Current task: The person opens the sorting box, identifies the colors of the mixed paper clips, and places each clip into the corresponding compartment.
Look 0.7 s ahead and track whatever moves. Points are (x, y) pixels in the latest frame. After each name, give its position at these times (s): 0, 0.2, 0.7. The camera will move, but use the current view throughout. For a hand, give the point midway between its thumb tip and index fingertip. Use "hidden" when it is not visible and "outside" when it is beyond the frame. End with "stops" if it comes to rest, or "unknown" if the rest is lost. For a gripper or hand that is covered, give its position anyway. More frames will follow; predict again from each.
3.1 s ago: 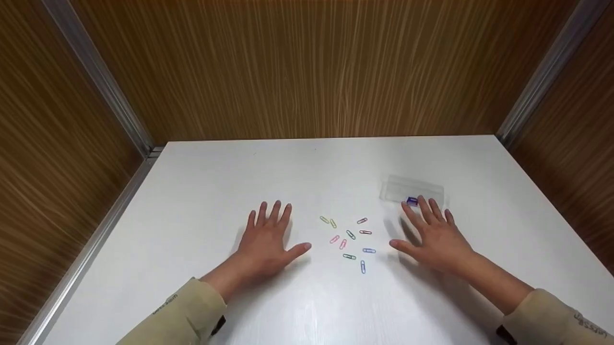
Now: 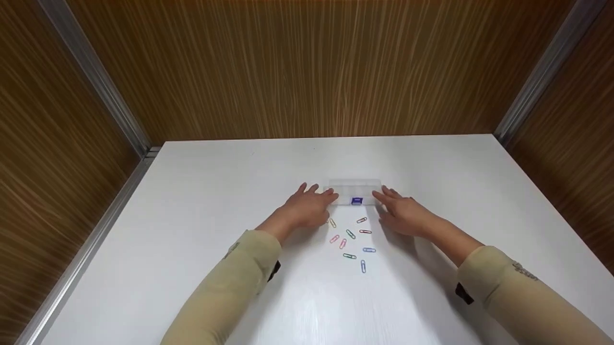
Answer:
right hand: (381, 201) (375, 201) (368, 199)

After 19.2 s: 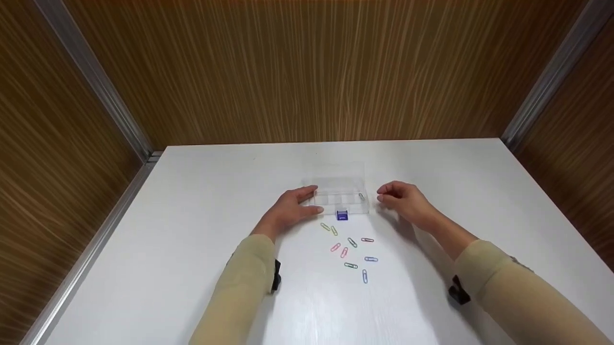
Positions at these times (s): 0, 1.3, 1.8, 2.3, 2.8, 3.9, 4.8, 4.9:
dark red paper clip: (367, 240) (367, 240) (367, 240) (369, 244) (369, 244) (370, 237) (371, 227) (370, 225)
right hand: (383, 194) (372, 237) (371, 240) (373, 241) (373, 241) (375, 233) (377, 226) (378, 224)

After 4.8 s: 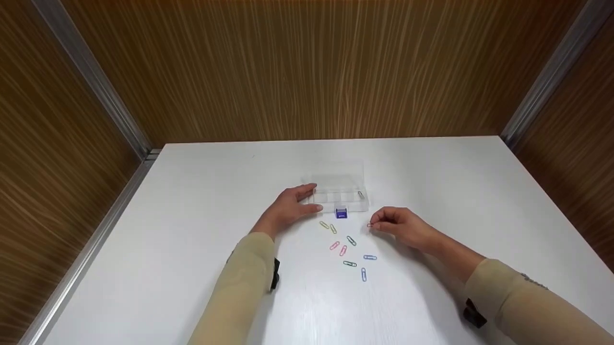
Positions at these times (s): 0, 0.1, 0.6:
dark red paper clip: (370, 225) (369, 223) (367, 205)
right hand: (376, 224) (377, 222) (377, 203)

